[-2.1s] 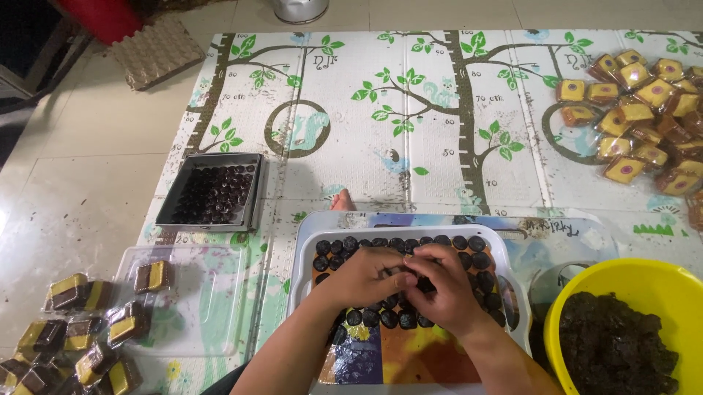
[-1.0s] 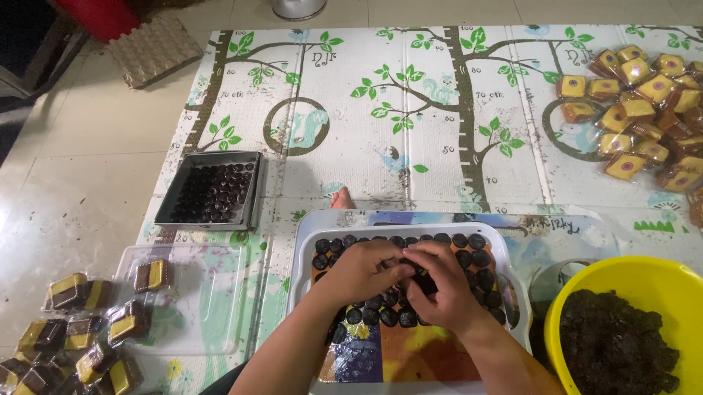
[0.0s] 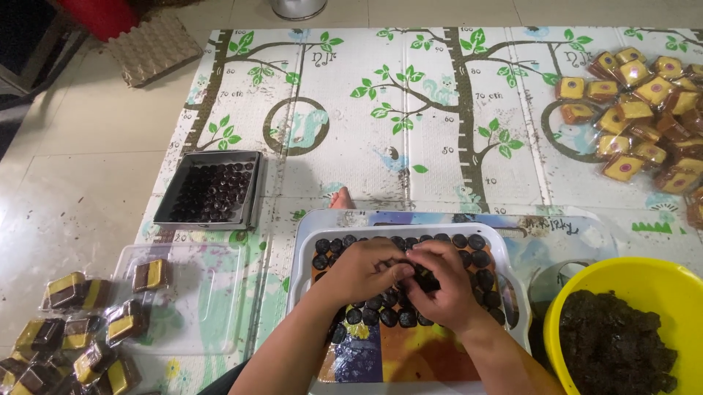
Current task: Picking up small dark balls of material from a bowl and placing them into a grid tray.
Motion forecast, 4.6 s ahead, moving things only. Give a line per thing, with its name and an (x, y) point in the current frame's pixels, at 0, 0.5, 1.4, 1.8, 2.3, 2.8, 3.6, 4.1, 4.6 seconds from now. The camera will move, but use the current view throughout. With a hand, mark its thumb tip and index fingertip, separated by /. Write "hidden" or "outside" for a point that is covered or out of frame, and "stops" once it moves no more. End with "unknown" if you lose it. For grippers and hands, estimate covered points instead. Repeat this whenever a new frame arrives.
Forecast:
left hand: (405, 271)/(404, 265) (405, 274)/(408, 264) (402, 268)/(412, 259) (402, 265)/(406, 258) (401, 266)/(406, 253) (401, 262)/(404, 250) (400, 260)/(402, 252) (405, 263)/(406, 258) (403, 262)/(398, 270)
right hand: (406, 279)/(409, 254) (404, 279)/(405, 258) (409, 274)/(416, 251) (409, 275)/(412, 253) (412, 270)/(414, 256) (418, 262)/(413, 252) stops

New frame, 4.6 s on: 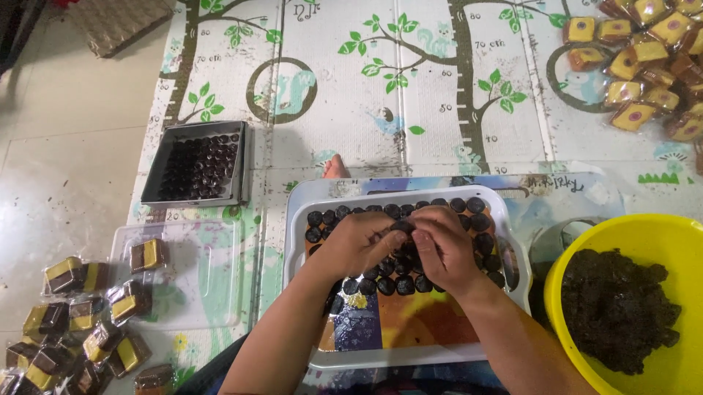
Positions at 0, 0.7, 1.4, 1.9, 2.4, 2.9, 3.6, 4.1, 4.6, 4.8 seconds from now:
left hand: (399, 232)/(395, 240) (392, 225)/(393, 220) (396, 231)/(399, 224) (398, 231)/(399, 225) (394, 228)/(400, 216) (396, 230)/(399, 219) stops
right hand: (419, 230)/(404, 222) (418, 228)/(417, 207) (416, 228)/(412, 224) (412, 231)/(410, 225) (414, 228)/(413, 212) (416, 228)/(411, 216) stops

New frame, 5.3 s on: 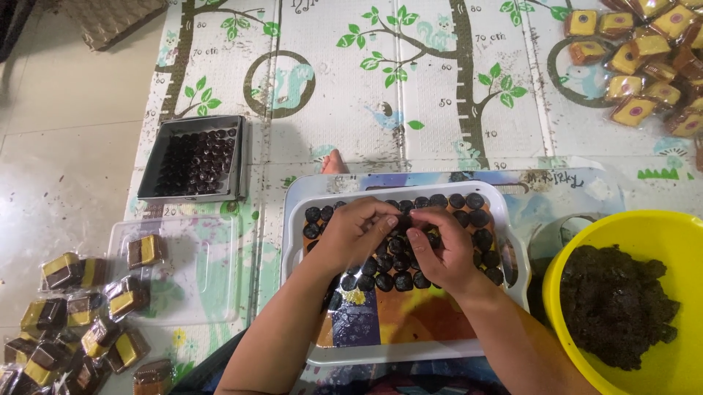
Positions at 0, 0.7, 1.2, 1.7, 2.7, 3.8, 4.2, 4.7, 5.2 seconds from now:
left hand: (391, 217)/(397, 213) (396, 227)/(392, 221) (400, 234)/(394, 227) (396, 229)/(396, 212) (396, 227)/(397, 221) (392, 216)/(396, 208) (393, 218)/(398, 214) (390, 215)/(394, 207) (395, 222)/(397, 214)
right hand: (411, 227)/(409, 213) (412, 224)/(411, 210) (415, 224)/(404, 220) (415, 224)/(405, 227) (402, 231)/(395, 236) (416, 221)/(417, 204) (412, 222)/(406, 213) (411, 224)/(415, 200) (412, 223)/(418, 201)

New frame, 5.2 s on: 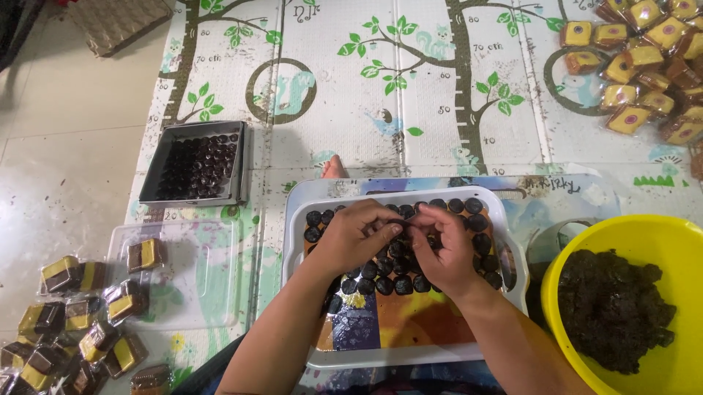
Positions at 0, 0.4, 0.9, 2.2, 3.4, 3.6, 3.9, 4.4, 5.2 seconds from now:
small dark dough ball: (401, 224) (402, 223) (402, 219) (402, 225) (344, 300) (349, 297) stops
left hand: (394, 227)/(397, 219) (394, 225)/(396, 216) (394, 227)/(396, 207) (392, 230)/(395, 211) (372, 208)/(380, 199) (372, 206)/(380, 199) (380, 211)/(381, 202) stops
right hand: (411, 228)/(416, 207) (411, 229)/(409, 216) (412, 226)/(405, 214) (402, 235)/(404, 217) (341, 311)/(344, 292) (369, 318)/(372, 296) (420, 338)/(419, 319) (436, 336)/(450, 302) (450, 358)/(436, 337)

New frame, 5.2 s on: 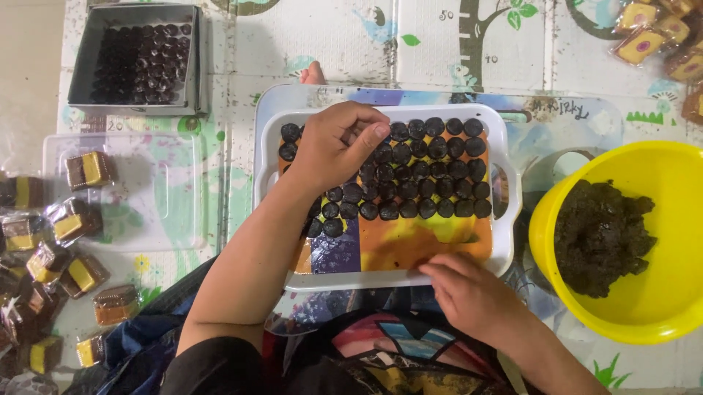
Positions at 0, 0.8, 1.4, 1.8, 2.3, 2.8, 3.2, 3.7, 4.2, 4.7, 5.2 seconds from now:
dark dough lump: hidden hidden hidden hidden (601, 251) (659, 259) (696, 287) (468, 146) (421, 101) (416, 91) (419, 84)
left hand: (383, 130)/(382, 125) (387, 135)/(387, 131) (389, 138)/(389, 133) (389, 139)/(389, 134) (390, 139)/(391, 134) (391, 140)/(392, 133) (392, 140)/(393, 132) (386, 122)/(387, 107) (374, 114)/(363, 69) (390, 122)/(388, 91) (390, 116)/(423, 56)
right hand: (436, 288)/(423, 268) (635, 275)/(624, 236) (596, 266)/(615, 253) (593, 260)/(609, 245) (590, 262)/(605, 247) (629, 255)/(649, 244) outside/(701, 275) (452, 149)/(453, 130) (398, 90)/(399, 109) (405, 98)/(394, 74) (405, 86)/(390, 67)

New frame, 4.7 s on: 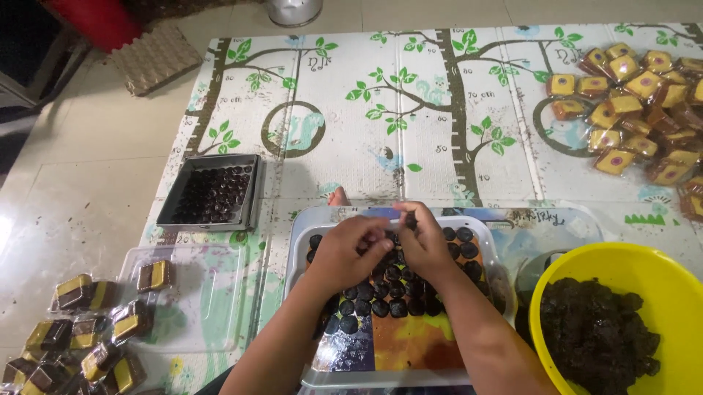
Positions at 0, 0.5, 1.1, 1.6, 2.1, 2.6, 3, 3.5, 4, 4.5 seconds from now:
dark dough lump: (411, 221) (412, 216) (388, 225) (394, 220) (394, 220) (388, 221) (388, 225) (393, 218) stops
left hand: (389, 243)/(387, 223) (390, 238)/(409, 200) (394, 229)/(402, 214) (392, 223)/(398, 207) (393, 228)/(403, 202) (388, 225)/(398, 204) (395, 231)/(398, 200) (395, 226)/(401, 204) stops
right hand: (403, 225)/(394, 209) (405, 215)/(394, 203) (394, 222)/(383, 214) (398, 222)/(392, 200) (395, 221)/(381, 235) (392, 221)/(380, 238) (396, 219)/(379, 232) (404, 218)/(381, 215) stops

